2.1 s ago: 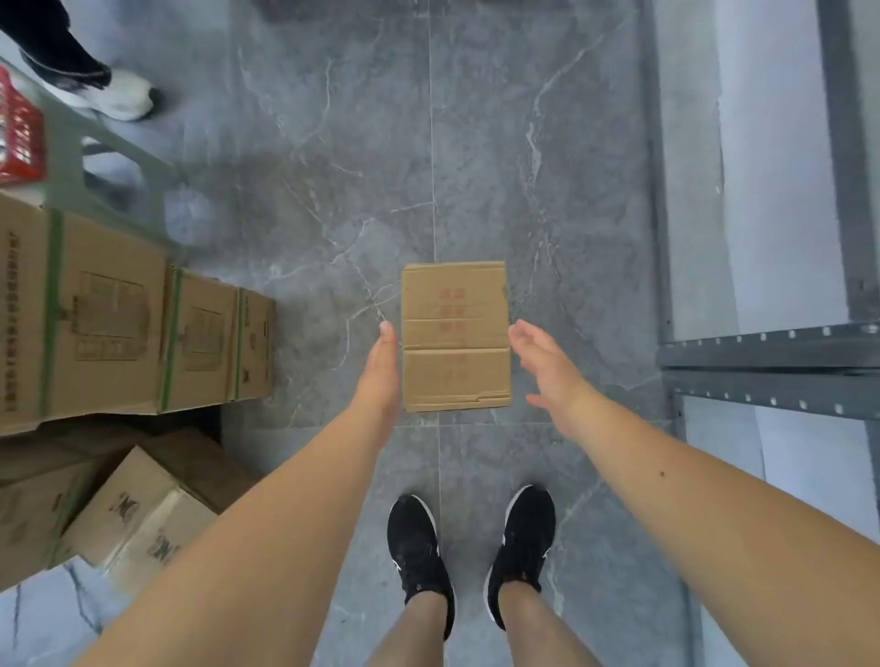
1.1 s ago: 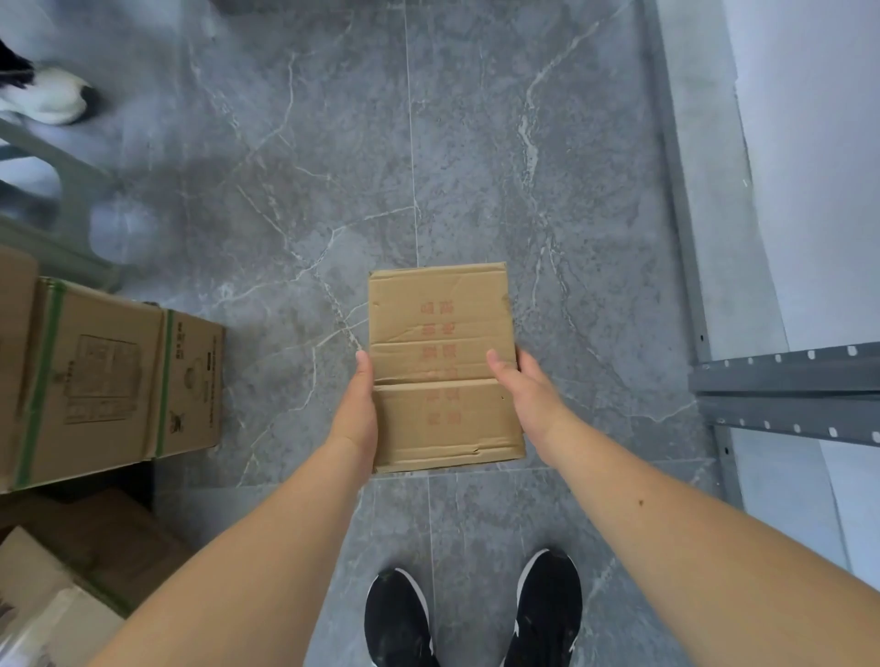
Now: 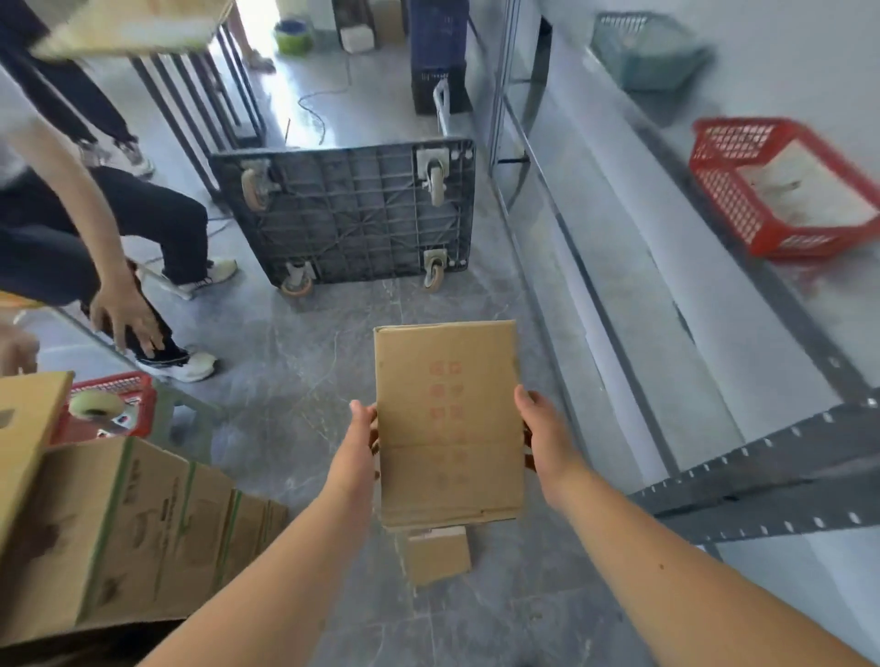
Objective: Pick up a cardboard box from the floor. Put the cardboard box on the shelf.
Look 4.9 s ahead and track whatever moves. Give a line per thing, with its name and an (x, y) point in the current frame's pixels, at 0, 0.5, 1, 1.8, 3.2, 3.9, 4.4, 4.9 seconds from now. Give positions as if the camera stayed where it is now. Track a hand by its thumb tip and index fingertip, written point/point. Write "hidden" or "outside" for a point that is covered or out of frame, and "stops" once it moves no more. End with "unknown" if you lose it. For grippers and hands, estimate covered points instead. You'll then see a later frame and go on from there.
larger cardboard box with label marked 7786: (448, 424) (523, 337) hidden hidden hidden hidden hidden hidden
left hand: (356, 396)/(398, 406) (148, 226)/(301, 253) unknown
right hand: (515, 391)/(493, 408) (819, 145)/(639, 268) unknown

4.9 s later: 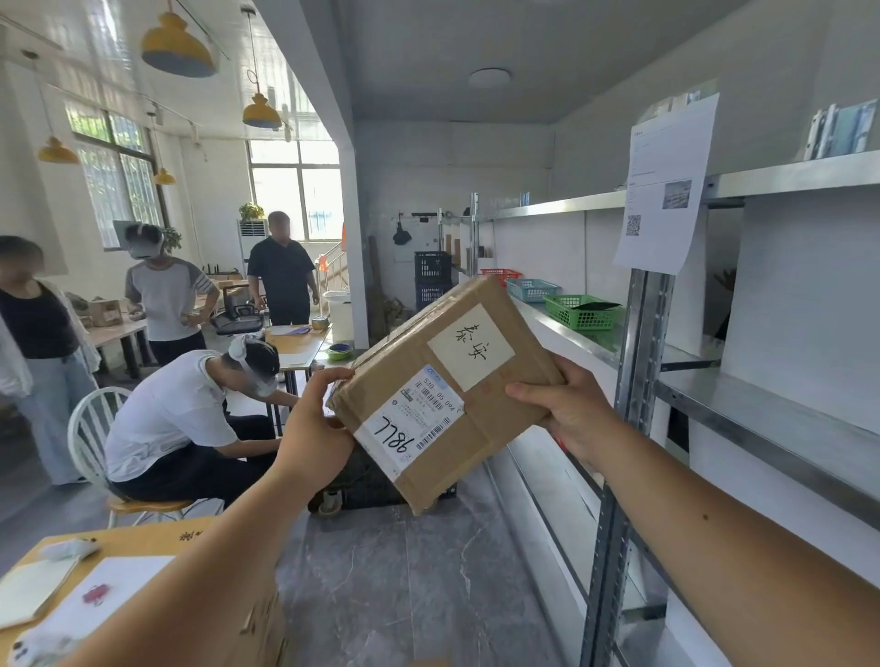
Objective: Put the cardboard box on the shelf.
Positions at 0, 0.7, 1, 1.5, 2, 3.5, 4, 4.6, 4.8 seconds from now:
larger cardboard box with label marked 7786: (445, 391) (428, 353) (408, 360) (430, 365) (461, 386) outside hidden hidden hidden
left hand: (363, 429)/(355, 381) (328, 395)/(359, 389) (329, 371)/(359, 404) (341, 356)/(364, 365) (380, 364)/(410, 376) outside unknown
right hand: (505, 393)/(512, 358) (474, 348)/(491, 307) (458, 363)/(463, 321) (496, 346)/(473, 344) (531, 367)/(511, 351) unknown

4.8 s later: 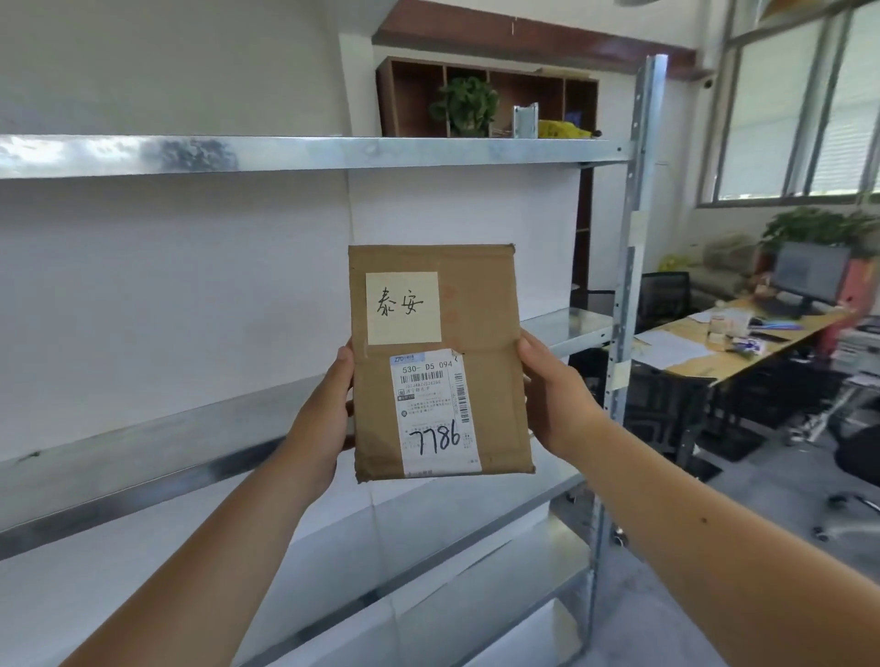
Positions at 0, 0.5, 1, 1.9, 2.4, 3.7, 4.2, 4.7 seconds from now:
larger cardboard box with label marked 7786: (439, 363) (595, 385) (650, 431) (575, 463) (546, 461) (521, 442) (521, 441) (528, 445)
left hand: (345, 343)/(384, 353) (513, 354)/(541, 365) (578, 396)/(596, 414) (527, 427)/(543, 448) (514, 426)/(523, 449) (518, 427)/(515, 420) (522, 433)/(520, 420) (521, 435)/(510, 418)
right hand: (509, 336)/(490, 324) (677, 369)/(647, 353) (727, 427)/(699, 410) (625, 465)/(615, 456) (587, 468)/(590, 466) (534, 452)/(540, 462) (533, 450)/(556, 464) (536, 440)/(568, 440)

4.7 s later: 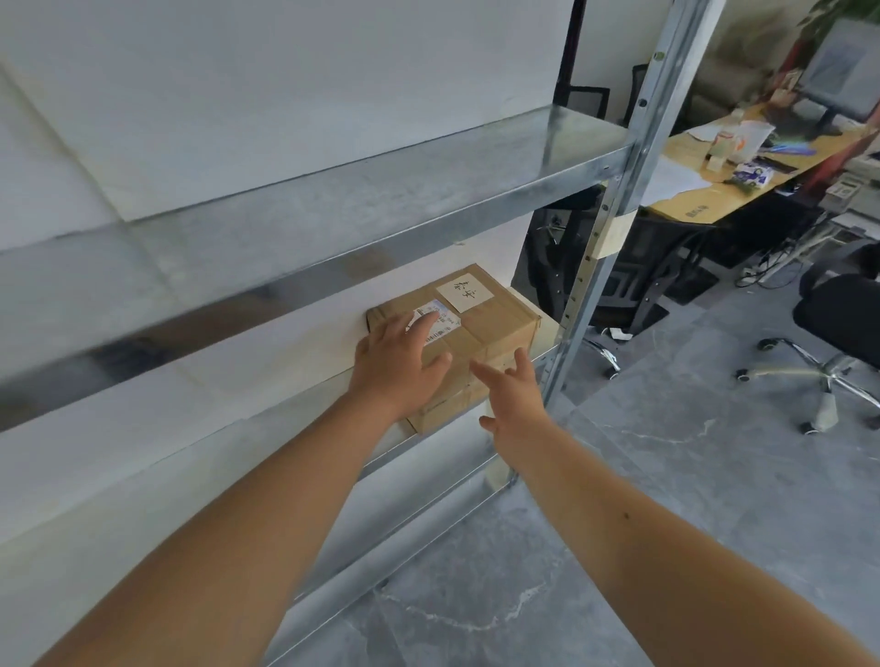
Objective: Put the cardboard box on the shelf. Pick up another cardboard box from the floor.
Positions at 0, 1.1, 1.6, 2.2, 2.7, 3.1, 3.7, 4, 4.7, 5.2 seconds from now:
left hand: (445, 351)/(432, 314) outside unknown
right hand: (468, 359)/(519, 348) outside unknown

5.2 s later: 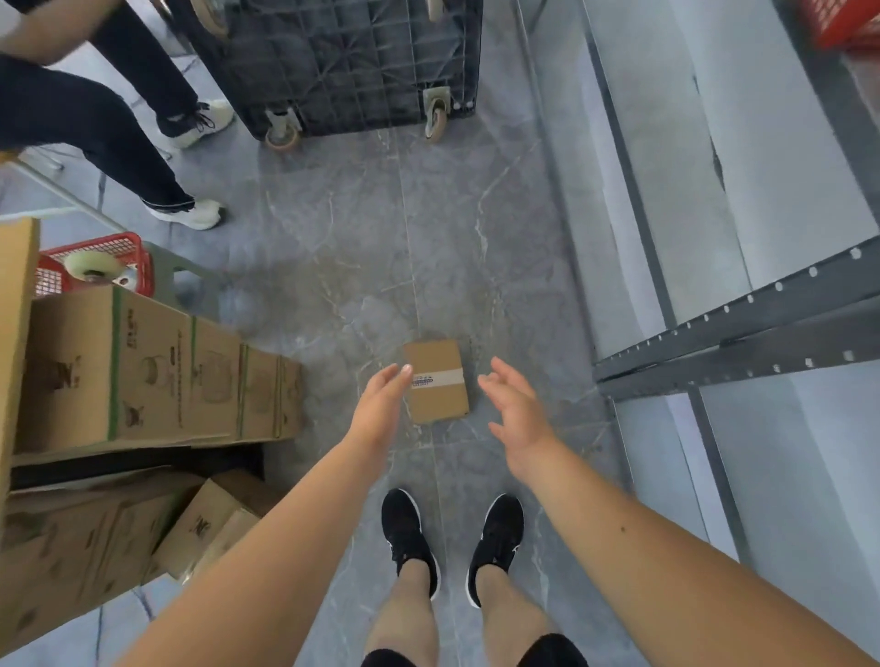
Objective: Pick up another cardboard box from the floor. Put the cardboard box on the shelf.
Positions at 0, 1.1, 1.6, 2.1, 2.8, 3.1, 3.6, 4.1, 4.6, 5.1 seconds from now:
smaller cardboard box with white tape strip: (436, 381) (436, 381) (438, 383) (446, 374) (457, 249) (462, 130) hidden hidden hidden hidden
left hand: (408, 365)/(396, 363) (423, 373)/(412, 375) (417, 360)/(408, 367) (418, 344)/(414, 353) (377, 184)/(384, 211) outside/(375, 47) unknown
right hand: (480, 379)/(491, 362) (435, 371)/(452, 362) (436, 369)/(465, 356) (451, 360)/(463, 354) (503, 212)/(533, 199) outside/(537, 55) unknown

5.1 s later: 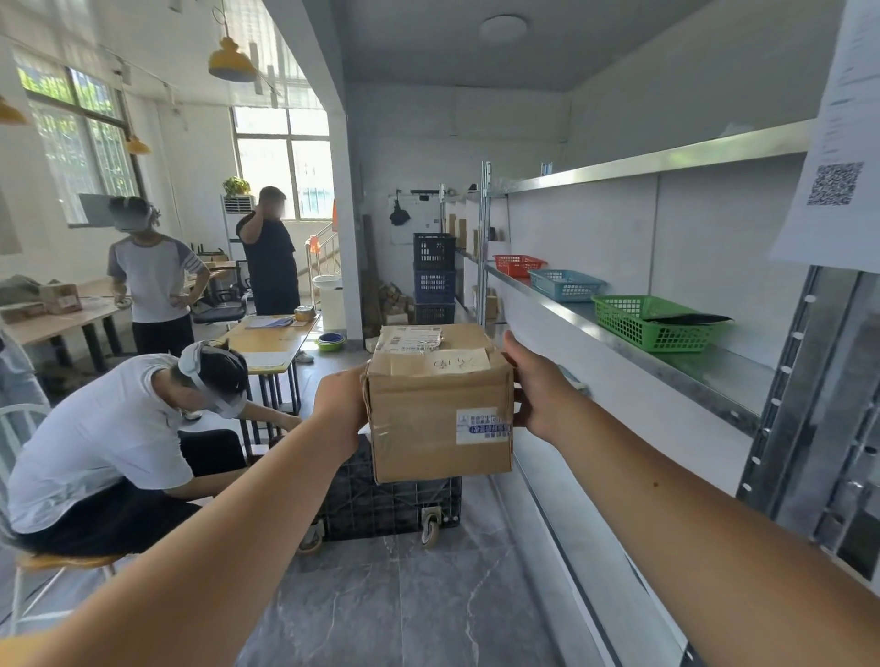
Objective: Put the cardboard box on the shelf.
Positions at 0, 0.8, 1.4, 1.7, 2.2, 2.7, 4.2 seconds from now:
smaller cardboard box with white tape strip: (439, 403) (437, 397) (439, 393) (445, 390) (450, 386) (422, 372) (420, 331)
left hand: (375, 370)/(380, 375) (378, 372)/(385, 369) (350, 334)/(372, 356) (371, 321)/(366, 331) (376, 326)/(383, 329) (337, 329)/(349, 344) (344, 391)/(314, 347)
right hand: (500, 333)/(479, 363) (481, 366)/(482, 369) (474, 377)/(488, 370) (478, 374)/(482, 363) (476, 383)/(479, 346) (462, 375)/(470, 348) (458, 352)/(478, 310)

